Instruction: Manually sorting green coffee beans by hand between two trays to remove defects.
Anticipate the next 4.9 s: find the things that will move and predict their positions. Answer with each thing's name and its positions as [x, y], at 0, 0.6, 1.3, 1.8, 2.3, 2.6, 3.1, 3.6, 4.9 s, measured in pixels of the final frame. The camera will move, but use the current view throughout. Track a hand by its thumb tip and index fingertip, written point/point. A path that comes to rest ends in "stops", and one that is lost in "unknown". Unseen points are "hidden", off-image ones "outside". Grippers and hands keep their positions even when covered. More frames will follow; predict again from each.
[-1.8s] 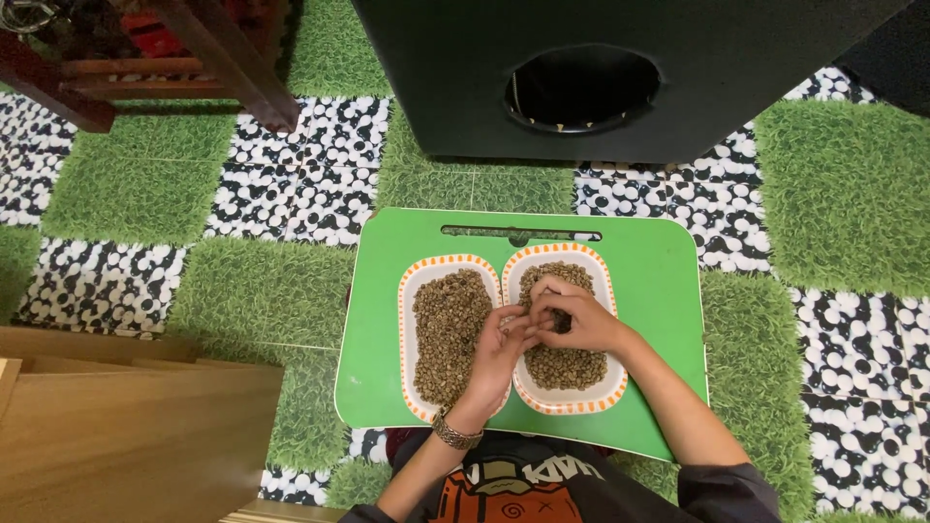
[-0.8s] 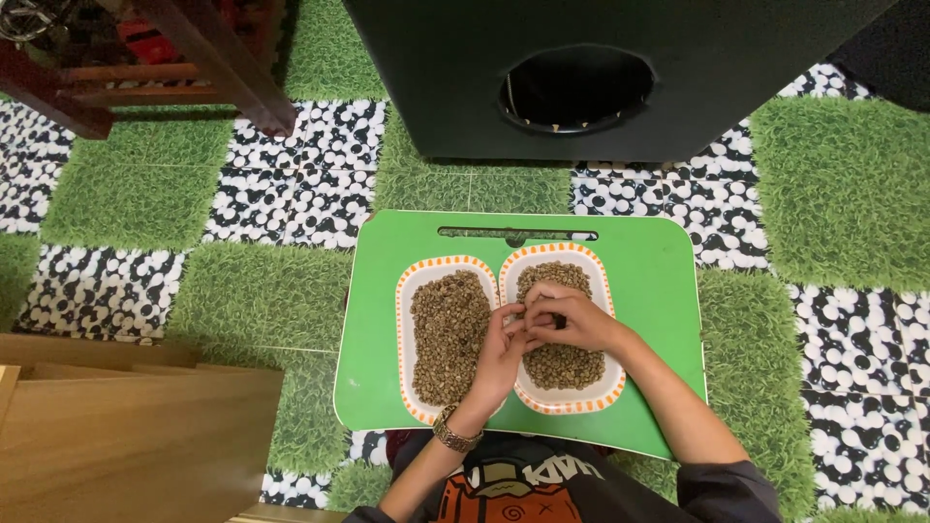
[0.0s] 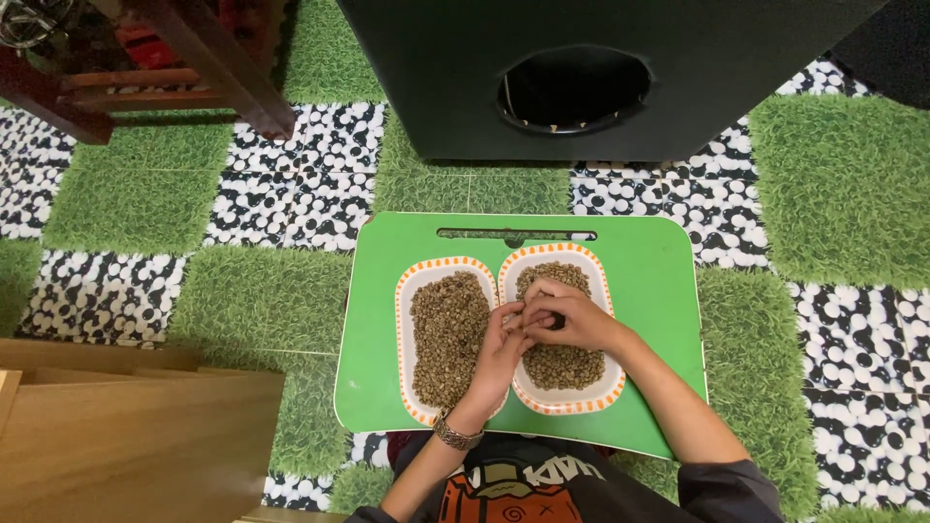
small bunch of green coffee beans: [514, 328] [504, 329] [496, 333] [507, 334] hidden hidden hidden hidden hidden
left hand: [520, 325]/[525, 305] [508, 328]/[517, 301] [510, 324]/[518, 305] [514, 326]/[524, 306] [522, 321]/[531, 296] [522, 321]/[534, 298] [526, 323]/[538, 302] [535, 328]/[553, 315] [450, 312]/[463, 289]
right hand: [526, 332]/[524, 323] [528, 314]/[530, 302] [533, 315]/[532, 309] [531, 319]/[529, 311] [530, 323]/[532, 301] [529, 324]/[531, 297] [532, 314]/[528, 298] [539, 296]/[532, 288] [545, 290]/[532, 290]

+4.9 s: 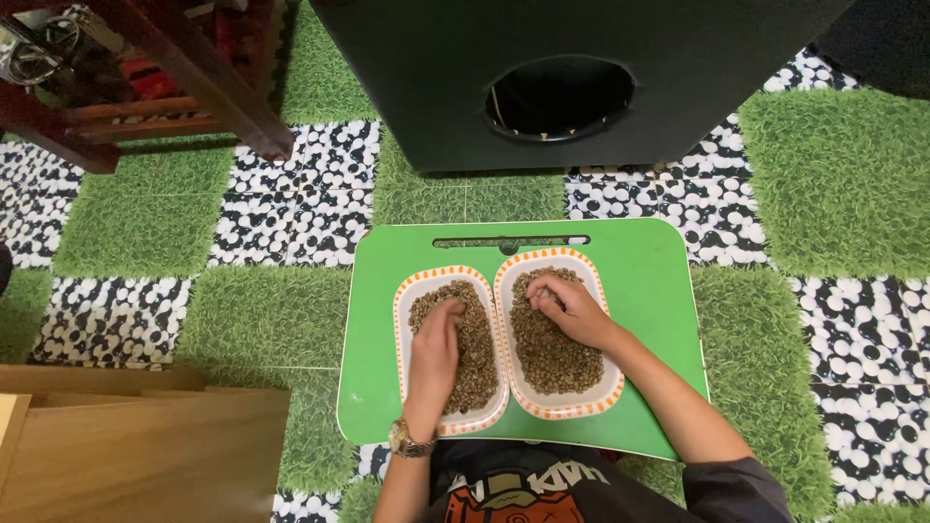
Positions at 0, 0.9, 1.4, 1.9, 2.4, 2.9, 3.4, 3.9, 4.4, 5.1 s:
left hand: [447, 321]/[459, 297] [456, 337]/[447, 332] [452, 349]/[449, 343] [448, 350]/[448, 343] [447, 350]/[448, 343] [446, 349]/[449, 341] [447, 346]/[448, 340] [450, 346]/[449, 328] [453, 343]/[452, 339] [450, 344]/[452, 342]

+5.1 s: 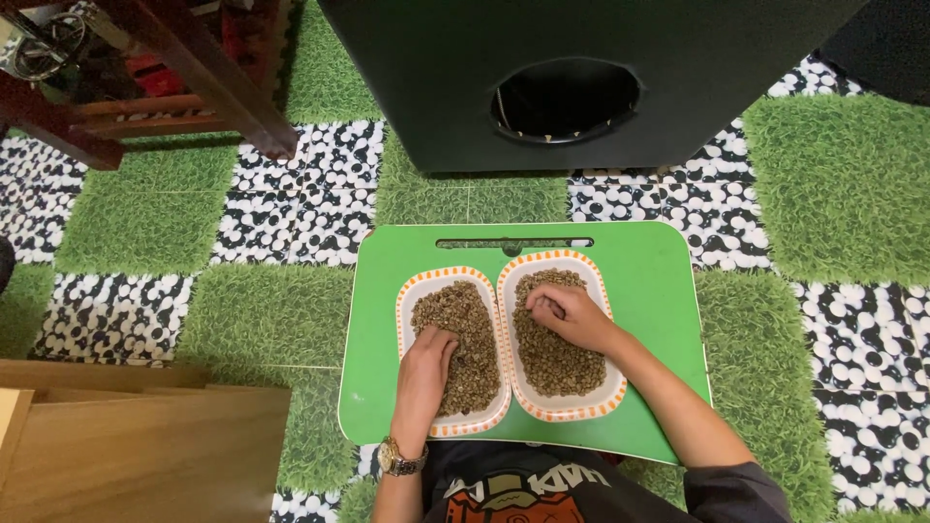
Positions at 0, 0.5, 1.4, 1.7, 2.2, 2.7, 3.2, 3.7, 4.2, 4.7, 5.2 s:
green coffee bean: [455, 340] [520, 341] [530, 334] hidden hidden hidden hidden hidden hidden hidden hidden
left hand: [453, 345]/[455, 342] [516, 336]/[520, 337] [527, 337]/[532, 335] [537, 343]/[538, 332] [473, 387]/[451, 378] [463, 376]/[448, 362] [460, 354]/[456, 344] [463, 356]/[455, 348] [478, 385]/[456, 365] [461, 366]/[457, 368] [461, 359]/[458, 363]
right hand: [531, 309]/[528, 309] [523, 350]/[540, 334] [527, 327]/[537, 333] [534, 301]/[541, 317] [532, 311]/[535, 313] stops

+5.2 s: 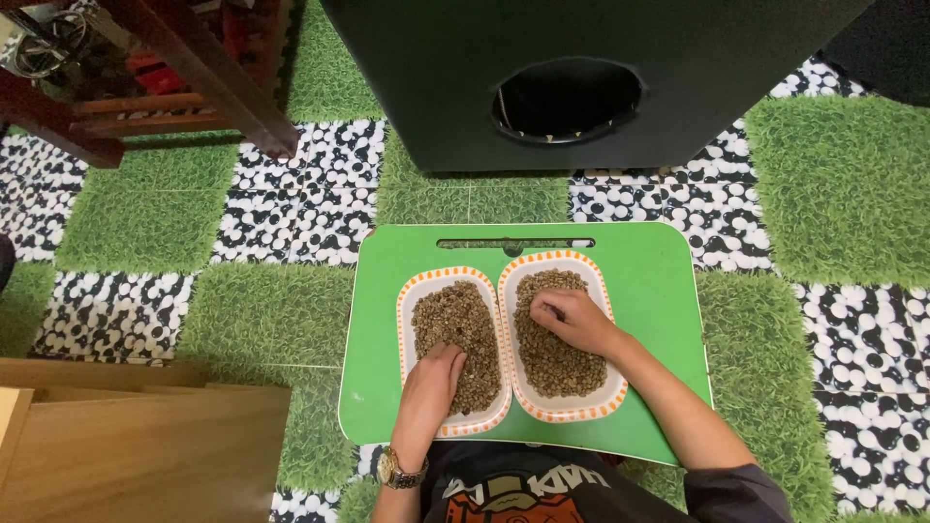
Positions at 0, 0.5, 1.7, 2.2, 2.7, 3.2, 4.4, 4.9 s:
green coffee bean: hidden hidden [466, 358] [503, 355] [548, 351] hidden hidden hidden
left hand: [462, 359]/[459, 362] [473, 362]/[460, 356] [463, 364]/[460, 365] [502, 358]/[502, 356] [534, 369]/[547, 353] [535, 373]/[553, 351] [472, 349]/[461, 345] [468, 354]/[466, 346]

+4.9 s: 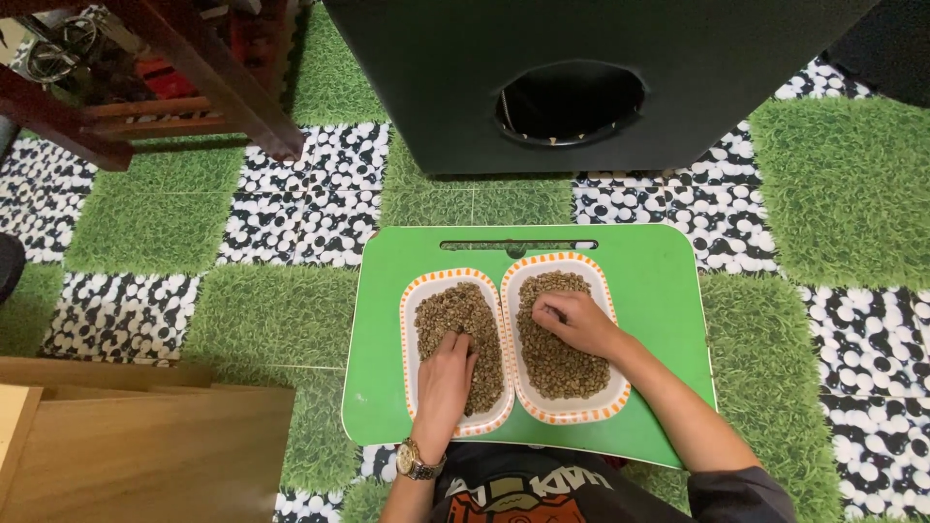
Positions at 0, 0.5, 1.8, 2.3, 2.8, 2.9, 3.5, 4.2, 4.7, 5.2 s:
green coffee bean: hidden hidden hidden [481, 341] [527, 339] [528, 337] [530, 333] [536, 335] hidden hidden
left hand: [471, 356]/[468, 348] [470, 353]/[469, 349] [480, 349]/[479, 344] [480, 348]/[481, 343] [523, 345]/[525, 346] [528, 348]/[530, 344] [528, 339]/[532, 345] [529, 349]/[534, 344] [541, 370]/[528, 371] [487, 399]/[475, 375]
right hand: [535, 317]/[538, 318] [534, 318]/[537, 318] [535, 317]/[539, 318] [535, 318]/[538, 319] [530, 348]/[537, 341] [530, 343]/[540, 342] [529, 337]/[539, 341] [532, 327]/[536, 333] [538, 323]/[539, 324] [535, 323]/[537, 325]

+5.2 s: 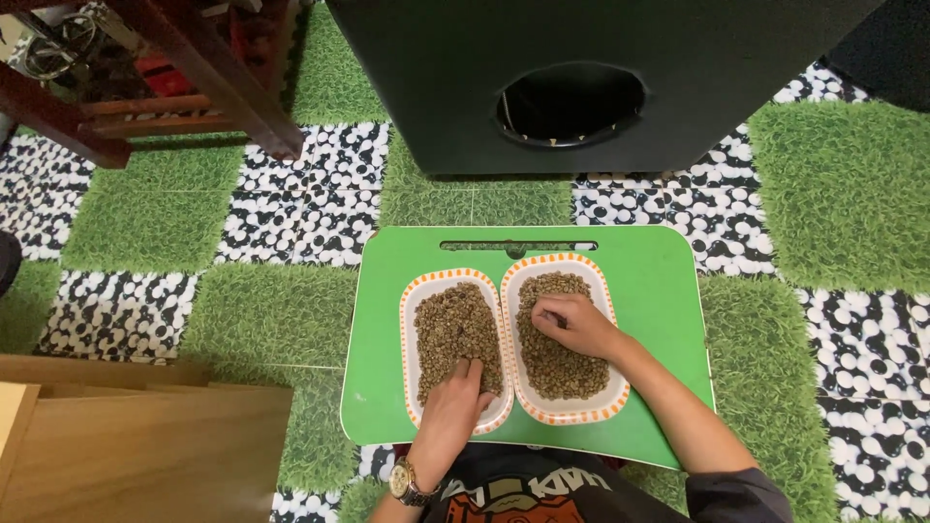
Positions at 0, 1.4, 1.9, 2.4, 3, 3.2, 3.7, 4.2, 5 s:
green coffee bean: hidden [481, 369] [488, 362] [530, 334] [537, 330] [537, 329] hidden hidden hidden
left hand: [487, 397]/[476, 374] [469, 387]/[478, 377] [481, 375]/[488, 361] [521, 355]/[533, 337] [525, 353]/[542, 334] [526, 352]/[540, 334] [487, 360]/[504, 334] [480, 350]/[478, 346] [478, 345]/[471, 355]
right hand: [536, 322]/[538, 324] [535, 323]/[536, 324] [532, 330]/[535, 328] stops

